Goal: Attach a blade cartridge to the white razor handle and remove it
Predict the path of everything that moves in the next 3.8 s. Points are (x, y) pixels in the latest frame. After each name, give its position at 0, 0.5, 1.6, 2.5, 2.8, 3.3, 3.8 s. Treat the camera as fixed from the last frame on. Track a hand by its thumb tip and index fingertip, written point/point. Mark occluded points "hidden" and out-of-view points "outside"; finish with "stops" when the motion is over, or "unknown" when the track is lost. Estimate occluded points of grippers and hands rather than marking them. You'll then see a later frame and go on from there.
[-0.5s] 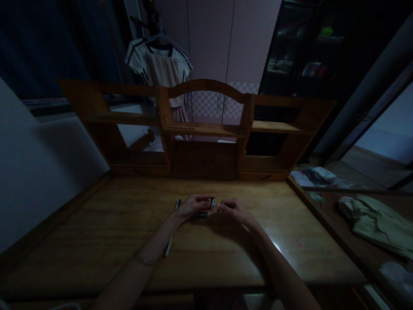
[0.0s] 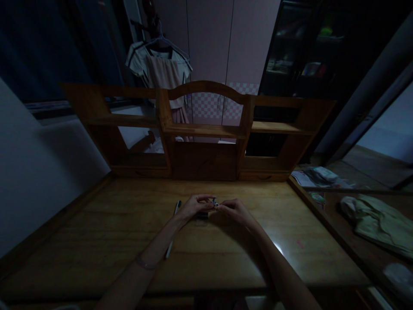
razor handle: (220, 205) (223, 203) (260, 202) (326, 241) (343, 249) (347, 254) (328, 230)
white toothbrush: (172, 239) (172, 239) (201, 236) (223, 219) (229, 215) (261, 209) (297, 227)
clear blade cartridge case: (202, 218) (202, 218) (209, 220) (227, 219) (232, 218) (260, 212) (304, 230)
razor blade cartridge: (214, 202) (211, 198) (255, 191) (319, 226) (335, 234) (339, 238) (317, 218)
left hand: (214, 206)/(216, 197) (212, 199)/(213, 194) (200, 233)/(203, 233) unknown
right hand: (220, 207)/(218, 211) (219, 206)/(216, 206) (261, 209)/(257, 209) (327, 244)/(321, 241) (345, 256)/(337, 250) (349, 262)/(339, 257) (328, 232)/(323, 229)

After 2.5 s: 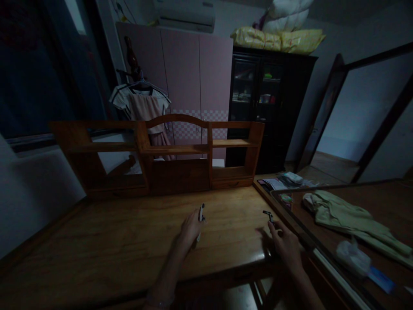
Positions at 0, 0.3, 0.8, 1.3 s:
razor handle: (272, 223) (280, 225) (283, 228) (276, 215)
white toothbrush: (191, 219) (196, 215) (221, 205) (244, 213)
clear blade cartridge case: (197, 220) (201, 220) (224, 210) (254, 217)
razor blade cartridge: (267, 213) (275, 215) (277, 218) (268, 207)
right hand: (271, 224)/(271, 225) (280, 229)/(279, 228) (282, 233)/(281, 233) (274, 216)/(273, 216)

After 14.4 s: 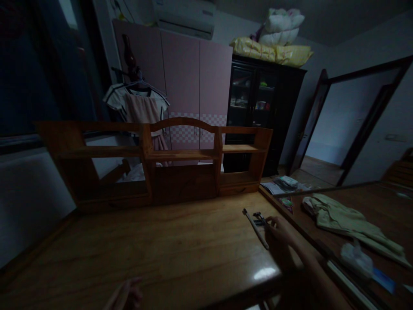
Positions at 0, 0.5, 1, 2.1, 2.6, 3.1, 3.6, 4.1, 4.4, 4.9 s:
razor handle: (265, 222) (256, 222) (223, 227) (207, 233) (206, 241) (206, 241) (206, 241) (206, 241) (206, 241) (209, 245)
white toothbrush: (256, 229) (247, 230) (214, 233) (181, 243) (178, 250) stops
clear blade cartridge case: (259, 224) (251, 225) (219, 229) (189, 247) stops
razor blade cartridge: (257, 214) (250, 216) (215, 222) (201, 227) stops
right hand: (268, 224)/(266, 221) (251, 227)/(253, 215) (224, 233)/(218, 221) (206, 235)/(204, 227) (212, 208)/(211, 210) unknown

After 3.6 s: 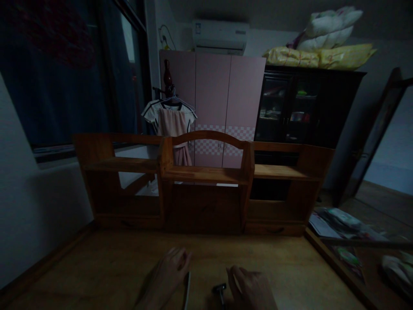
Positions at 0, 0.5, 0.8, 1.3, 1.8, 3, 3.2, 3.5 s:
razor handle: (223, 301) (223, 301) (223, 301) outside (222, 260) stops
razor blade cartridge: (219, 288) (219, 288) (219, 288) (219, 288) (213, 258) (206, 273) stops
left hand: (189, 256)/(189, 260) (188, 254)/(188, 260) (187, 253)/(187, 260) (197, 269)/(197, 275) (202, 270)/(208, 265) (203, 283)/(208, 276) (199, 273)/(207, 269) (201, 278)/(208, 276)
right hand: (233, 282)/(229, 279) (232, 275)/(232, 277) (232, 278)/(233, 276) (223, 308)/outside (221, 287)/(223, 285) (217, 297)/(214, 288) (218, 292)/(215, 285) (216, 293)/(214, 290)

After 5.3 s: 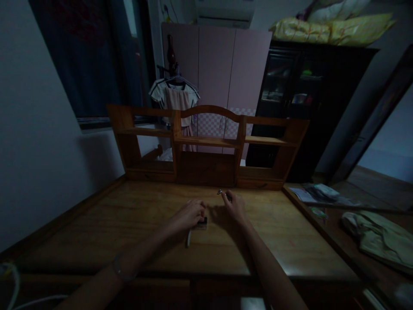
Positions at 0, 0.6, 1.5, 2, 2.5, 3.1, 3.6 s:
white toothbrush: (189, 234) (189, 234) (189, 234) (189, 214) (204, 191) (204, 186) (207, 187)
left hand: (204, 218)/(205, 219) (203, 221)/(203, 220) (202, 221)/(201, 213) (192, 215)/(190, 217) (207, 190)/(206, 194) (200, 190)/(202, 188) (205, 193)/(206, 189)
right hand: (224, 193)/(225, 198) (224, 194)/(224, 200) (223, 196)/(224, 200) (229, 194)/(226, 190) (224, 194)/(222, 193) (225, 191)/(224, 196) (227, 192)/(228, 193)

